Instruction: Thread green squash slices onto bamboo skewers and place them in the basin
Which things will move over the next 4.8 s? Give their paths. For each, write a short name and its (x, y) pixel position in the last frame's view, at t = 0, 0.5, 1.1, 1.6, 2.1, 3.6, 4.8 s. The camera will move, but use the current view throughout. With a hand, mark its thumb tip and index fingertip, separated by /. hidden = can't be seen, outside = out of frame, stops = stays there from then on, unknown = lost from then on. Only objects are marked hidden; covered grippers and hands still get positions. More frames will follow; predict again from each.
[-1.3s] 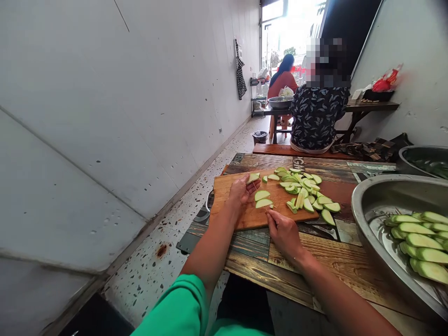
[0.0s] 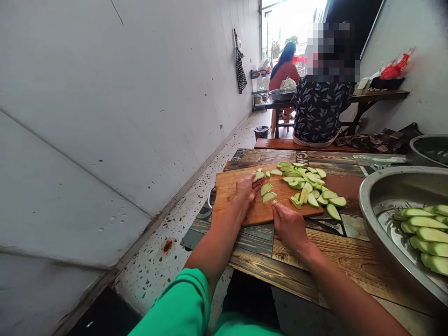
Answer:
bamboo skewer with squash slices: (269, 195) (270, 192) (271, 192) (274, 189) (322, 169) (267, 193) (269, 192)
green squash slice: (259, 175) (264, 178) (266, 179) (268, 178) (323, 157) (260, 184) (263, 182)
left hand: (255, 172)/(256, 173) (261, 173)/(262, 173) (263, 175)/(265, 175) (261, 172)/(265, 174) (281, 176)/(280, 172) (252, 170)/(250, 169) (255, 171)/(256, 170)
right hand: (274, 208)/(269, 211) (275, 205)/(270, 207) (275, 204)/(270, 207) (278, 202)/(272, 207) (320, 184)/(310, 185) (274, 209)/(270, 210) (275, 207)/(270, 209)

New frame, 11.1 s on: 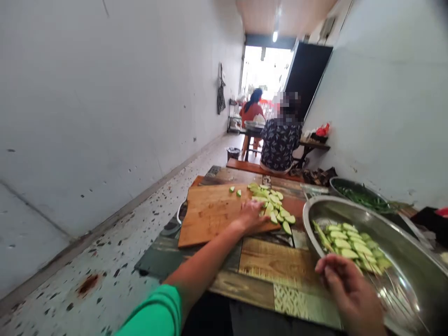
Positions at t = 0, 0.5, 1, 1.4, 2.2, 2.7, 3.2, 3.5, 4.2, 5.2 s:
bamboo skewer: hidden hidden (262, 217) (266, 212) (267, 211) (253, 218) (248, 214) (247, 213) (249, 214) (252, 216)
green squash slice: hidden hidden hidden hidden (252, 197) (236, 197) (238, 196) (239, 196) (243, 199) (247, 201)
left hand: (268, 215)/(266, 205) (258, 197)/(262, 190) (263, 196)/(262, 196) (267, 198)/(266, 201) (257, 201)/(253, 195) (235, 192)/(234, 192) (235, 195)/(235, 192) (236, 194)/(236, 193) (241, 196)/(240, 195) (245, 197)/(246, 198)
right hand: (324, 264)/(323, 262) (271, 232)/(267, 230) (264, 213)/(258, 216) (270, 212)/(265, 215) (272, 218)/(267, 218) (259, 227)/(256, 228) (255, 227)/(250, 226) (254, 226)/(250, 225) (255, 227)/(250, 225) (255, 221)/(250, 222)

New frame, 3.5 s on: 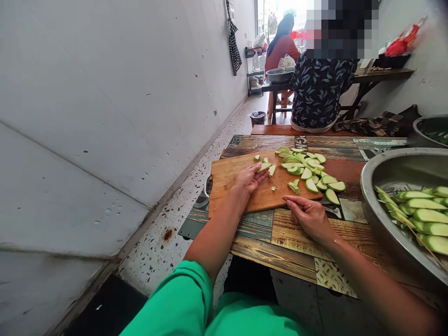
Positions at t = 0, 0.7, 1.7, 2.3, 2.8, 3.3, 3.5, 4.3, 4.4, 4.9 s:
bamboo skewer: (276, 186) (279, 187) (282, 188) (288, 185) (296, 184) (286, 190) (282, 192) stops
green squash slice: (265, 166) (270, 169) (275, 171) (285, 171) (295, 174) (283, 180) (278, 183) stops
green squash slice: (272, 170) hidden hidden hidden (271, 170) (265, 164) (258, 163) stops
left hand: (261, 165)/(261, 163) (267, 166)/(266, 165) (272, 167)/(273, 168) (285, 168)/(287, 173) (274, 173)/(269, 171) (265, 162)/(265, 161) (257, 162)/(260, 160) stops
right hand: (286, 201)/(280, 199) (287, 201)/(281, 198) (287, 195)/(280, 196) (289, 192)/(283, 194) (299, 191)/(292, 191) (293, 197)/(285, 199) (289, 200)/(282, 201) stops

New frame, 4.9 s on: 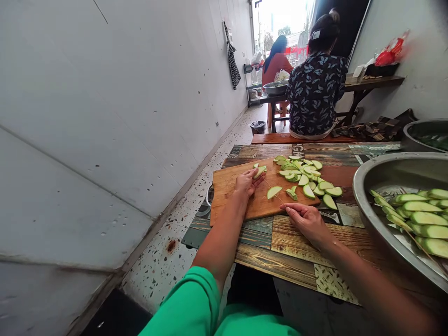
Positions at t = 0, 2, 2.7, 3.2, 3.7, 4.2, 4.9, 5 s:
bamboo skewer: (279, 200) hidden (312, 183) (295, 187) (281, 197) (278, 198) stops
green squash slice: (274, 191) hidden (311, 172) (291, 179) (276, 189) (273, 191) stops
green squash slice: (260, 172) (272, 176) (310, 164) (288, 172) (271, 183) stops
green squash slice: hidden hidden hidden (270, 172) (258, 170) stops
left hand: (258, 169)/(257, 168) (273, 173)/(271, 173) (285, 178)/(293, 175) (268, 170)/(270, 170) (256, 169)/(259, 167) stops

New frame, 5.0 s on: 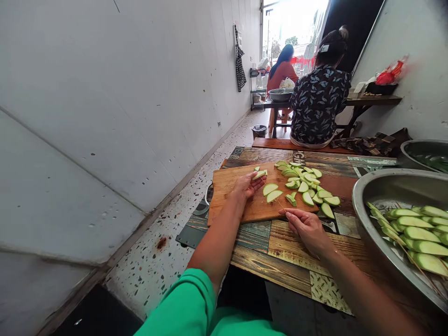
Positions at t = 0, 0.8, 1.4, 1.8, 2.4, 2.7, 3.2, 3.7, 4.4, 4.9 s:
bamboo skewer: (278, 203) (278, 204) (278, 204) (278, 203) (276, 201) (278, 202) (279, 201) (286, 197) (284, 200) (288, 195)
green squash slice: (274, 196) (274, 196) (274, 196) (275, 196) (273, 194) (274, 196) (276, 194) (286, 188) (283, 200) (289, 197)
green squash slice: (270, 189) (270, 190) (270, 190) (271, 190) (269, 188) (271, 189) (273, 188) (281, 182) (278, 182) (286, 189)
green squash slice: (260, 175) (260, 175) (261, 175) (264, 177) (262, 174) (266, 177) (270, 180) (279, 173) (274, 175) (280, 171)
left hand: (257, 173)/(259, 171) (258, 173)/(259, 172) (259, 173)/(261, 172) (263, 175)/(264, 173) (260, 168)/(263, 170) (264, 171)/(265, 173) (268, 173)/(270, 176) (285, 182)/(283, 184) (277, 175)/(280, 178) (280, 175)/(287, 181)
right hand: (285, 213)/(278, 212) (285, 214)/(279, 213) (285, 213)/(278, 212) (285, 212)/(278, 213) (283, 211)/(276, 213) (283, 213)/(277, 216) (284, 210)/(278, 213) (289, 207)/(281, 209) (287, 208)/(279, 210) (292, 205)/(283, 207)

